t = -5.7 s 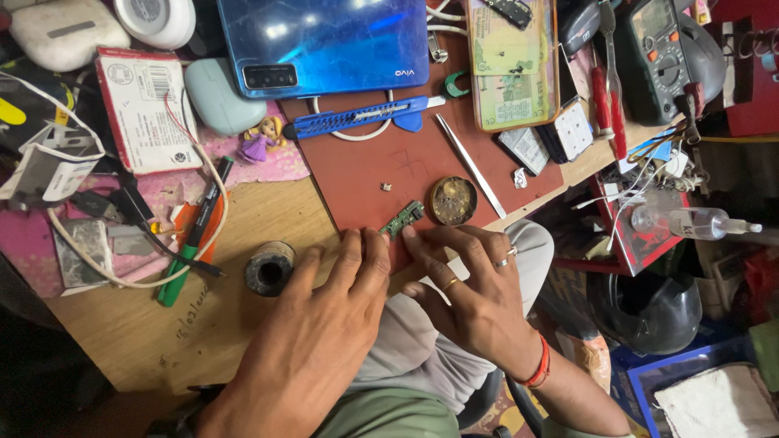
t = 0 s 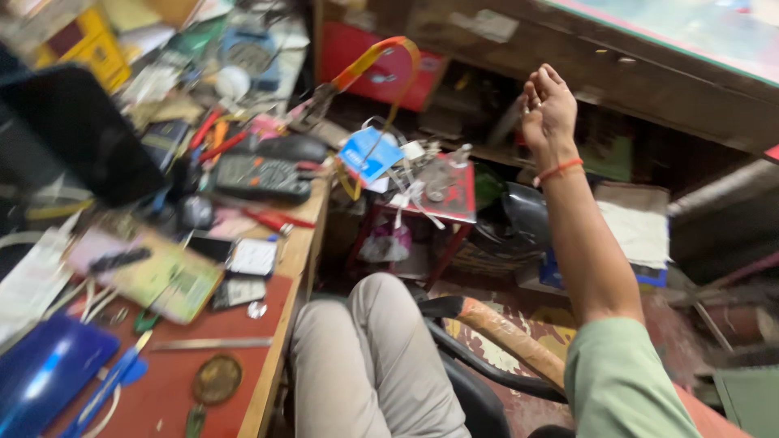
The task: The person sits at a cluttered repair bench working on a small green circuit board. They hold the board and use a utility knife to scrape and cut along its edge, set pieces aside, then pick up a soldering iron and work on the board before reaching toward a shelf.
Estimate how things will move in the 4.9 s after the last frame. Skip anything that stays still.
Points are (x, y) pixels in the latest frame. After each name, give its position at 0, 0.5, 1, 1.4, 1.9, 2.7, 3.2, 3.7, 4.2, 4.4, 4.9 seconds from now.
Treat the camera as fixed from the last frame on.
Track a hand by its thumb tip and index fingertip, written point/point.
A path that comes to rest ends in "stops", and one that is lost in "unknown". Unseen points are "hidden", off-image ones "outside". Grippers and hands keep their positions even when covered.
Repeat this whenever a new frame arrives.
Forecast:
small green circuit board: (195, 421) (195, 421) (205, 410) (211, 414) (214, 413) (218, 408) stops
orange and yellow soldering iron: (348, 75) (348, 75) (336, 189) (322, 328) (305, 321) (326, 370) stops
right hand: (544, 65)/(543, 62) (356, 94)/(363, 76) unknown

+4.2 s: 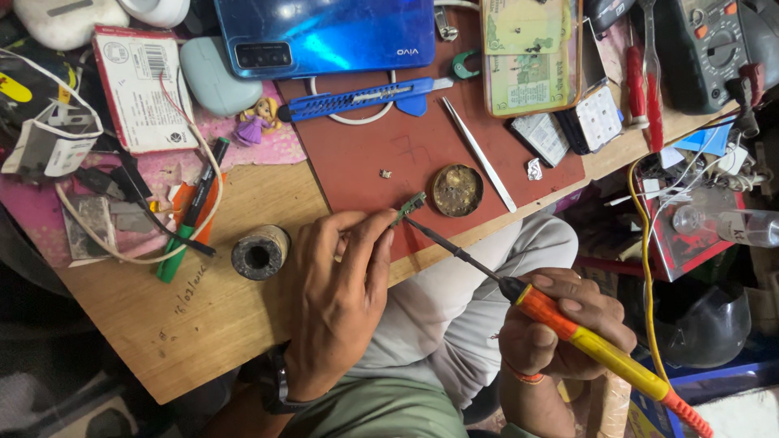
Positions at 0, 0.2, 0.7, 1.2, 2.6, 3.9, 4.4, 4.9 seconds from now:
small green circuit board: (409, 207) (409, 207) (411, 207) (411, 207) (411, 207) (410, 207) (406, 205) (392, 202)
orange and yellow soldering iron: (548, 313) (551, 318) (549, 313) (549, 313) (547, 316) (543, 318) (716, 312) outside
left hand: (388, 237)/(388, 210) (388, 237)/(388, 210) (389, 237)/(390, 209) (389, 238)/(389, 211) (387, 239)/(388, 210) (384, 241)/(387, 211) (379, 240)/(380, 214) (367, 222)/(363, 210)
right hand: (549, 332)/(584, 310) (551, 337)/(588, 312) (549, 334)/(584, 312) (551, 334)/(583, 310) (546, 335)/(581, 315) (543, 331)/(586, 312) (716, 319)/(743, 315) outside

